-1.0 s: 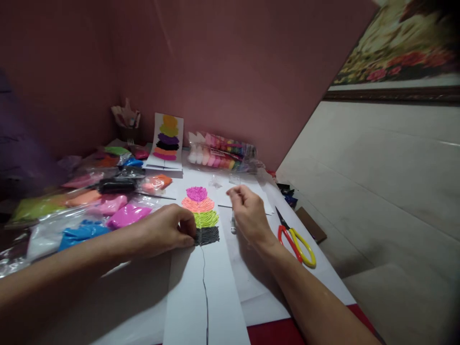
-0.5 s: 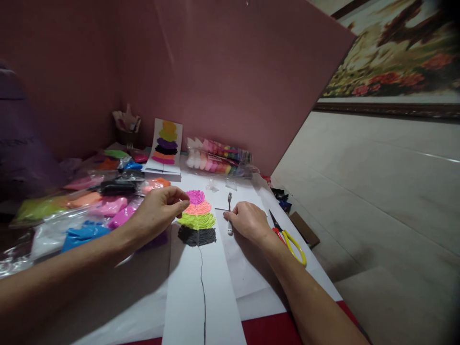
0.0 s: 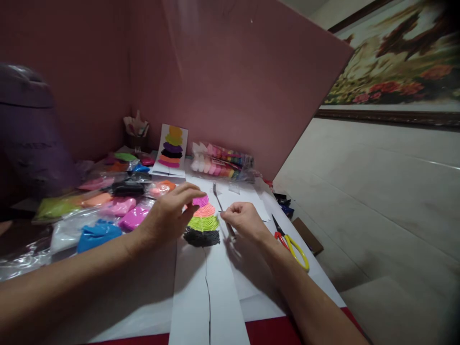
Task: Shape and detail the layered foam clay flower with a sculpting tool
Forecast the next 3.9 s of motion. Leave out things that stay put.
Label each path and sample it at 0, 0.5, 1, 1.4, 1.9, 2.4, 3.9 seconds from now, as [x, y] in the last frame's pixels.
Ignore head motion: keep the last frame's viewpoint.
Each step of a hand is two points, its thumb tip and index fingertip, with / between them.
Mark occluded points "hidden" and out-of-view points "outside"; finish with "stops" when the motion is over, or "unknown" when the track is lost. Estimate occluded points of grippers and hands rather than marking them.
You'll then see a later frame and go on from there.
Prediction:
metal fork with striped handle: [223, 211] [206, 203] [195, 198] [189, 205] [188, 206] [188, 206] [181, 201]
left hand: [195, 203]/[206, 199] [206, 207]/[202, 215] [208, 200]/[197, 215] [202, 209]/[194, 226] [201, 210]/[193, 224] [198, 212]/[194, 220] [190, 209]/[189, 209]
right hand: [224, 216]/[227, 222] [219, 201]/[220, 216] [210, 210]/[209, 225] [209, 213]/[208, 227] [208, 213]/[208, 228] [206, 216]/[208, 231] [204, 217]/[207, 232]

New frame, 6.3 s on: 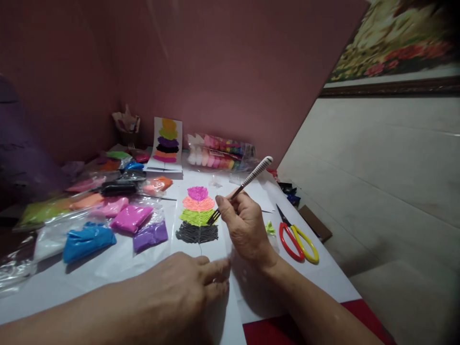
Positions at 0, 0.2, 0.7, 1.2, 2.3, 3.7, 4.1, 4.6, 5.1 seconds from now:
metal fork with striped handle: [240, 190] [235, 200] [225, 218] [222, 228] [223, 227] [227, 228] [228, 231] [229, 230] [225, 228]
paper strip with layered clay flower: [199, 244] [196, 245] [189, 247] stops
left hand: [219, 327]/[231, 306] [228, 328]/[235, 285] [233, 316]/[227, 294] [231, 317]/[224, 298] [230, 313]/[226, 293] [228, 316]/[228, 288] [229, 316]/[227, 290] [229, 314]/[227, 290] [230, 316]/[229, 285]
right hand: [218, 197]/[221, 208] [211, 203]/[219, 213] [203, 220]/[212, 226] [199, 231]/[208, 236] [206, 234]/[211, 236] stops

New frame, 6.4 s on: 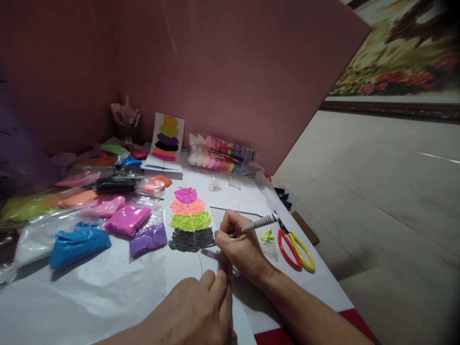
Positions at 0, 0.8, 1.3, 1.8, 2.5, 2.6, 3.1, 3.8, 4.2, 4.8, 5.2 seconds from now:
metal fork with striped handle: [240, 231] [235, 234] [237, 231] [247, 226] [248, 228] [248, 225] [241, 218] [264, 224] [254, 227] stops
paper strip with layered clay flower: [195, 252] [195, 253] [196, 253] [196, 253] [197, 252] [205, 255] stops
left hand: [229, 323]/[230, 292] [230, 325]/[228, 296] [229, 326]/[230, 291] [229, 325]/[233, 284] [227, 303]/[225, 303] [226, 279]/[219, 297] [217, 240]/[221, 241] [206, 214]/[205, 210] [218, 225]/[217, 223] [212, 220]/[211, 220] [212, 222]/[212, 222]
right hand: [218, 235]/[227, 238] [213, 238]/[222, 241] [216, 238]/[224, 239] [225, 229]/[233, 233] [219, 221]/[230, 230] [226, 214]/[233, 228] [248, 196]/[218, 213] [251, 201]/[227, 211] [228, 216]/[225, 222] [227, 217]/[229, 226] [229, 216]/[231, 227]

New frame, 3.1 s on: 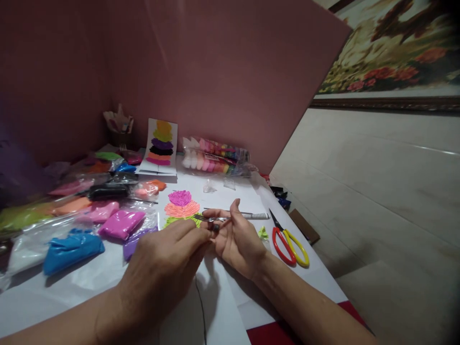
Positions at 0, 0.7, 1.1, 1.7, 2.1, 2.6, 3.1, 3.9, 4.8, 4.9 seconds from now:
metal fork with striped handle: [231, 218] [252, 222] [242, 225] stops
left hand: [206, 240]/[211, 240] [195, 215]/[195, 211] [207, 225]/[206, 223] [202, 221]/[201, 220] [202, 223]/[201, 222] [207, 228]/[206, 231] [207, 229]/[208, 226] [210, 235]/[206, 236] [206, 235]/[205, 233] [205, 233]/[203, 230]
right hand: [238, 195]/[208, 214] [237, 200]/[217, 211] [216, 215]/[214, 222] [215, 216]/[218, 226] [217, 216]/[220, 226] [212, 220]/[215, 230] [216, 216]/[217, 224] [212, 222]/[216, 230] stops

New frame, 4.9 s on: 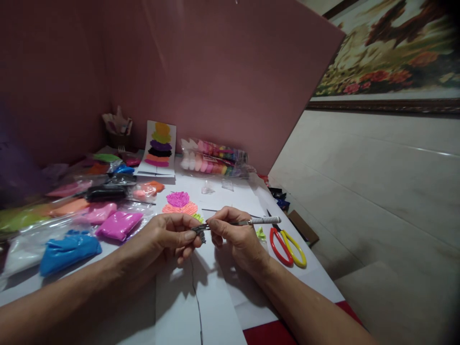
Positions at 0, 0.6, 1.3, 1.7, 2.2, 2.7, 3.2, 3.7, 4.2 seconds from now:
metal fork with striped handle: [238, 224] [238, 225] [239, 225] [239, 223] [239, 223] [240, 223] [240, 228] [240, 231] [241, 249]
left hand: [202, 233]/[200, 231] [202, 234]/[204, 228] [209, 232]/[203, 242] [206, 228]/[197, 242] [204, 226]/[193, 238] [203, 220]/[196, 236] [207, 234]/[202, 240] [208, 234]/[202, 239] [201, 235]/[199, 235]
right hand: [210, 221]/[214, 228] [208, 223]/[212, 230] [204, 227]/[213, 232] [205, 222]/[214, 231] [206, 221]/[215, 230] [206, 221]/[215, 230] [201, 229]/[211, 234] [199, 233]/[209, 235] [197, 239]/[200, 240]

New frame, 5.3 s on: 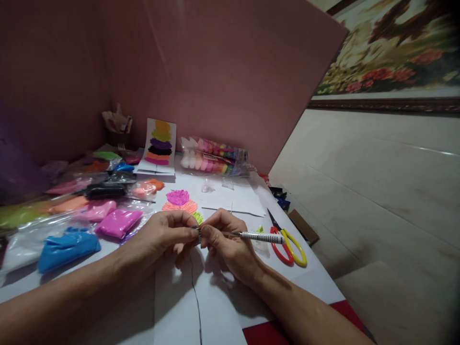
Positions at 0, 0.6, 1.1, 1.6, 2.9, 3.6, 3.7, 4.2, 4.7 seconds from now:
metal fork with striped handle: [239, 235] [237, 229] [237, 228] [237, 229] [235, 234] [234, 233] [235, 233] [238, 228] [237, 220]
left hand: [203, 233]/[198, 236] [194, 226]/[191, 227] [197, 227]/[202, 227] [197, 228]/[202, 229] [197, 234]/[195, 239] [197, 236]/[199, 235] [197, 234]/[200, 234] [200, 237]/[203, 233] [203, 232]/[199, 233]
right hand: [201, 226]/[204, 233] [206, 220]/[210, 228] [206, 221]/[212, 230] [203, 223]/[211, 232] [195, 238]/[203, 241] [197, 235]/[203, 238] [199, 233]/[205, 237] [203, 221]/[209, 228] [206, 219]/[215, 226]

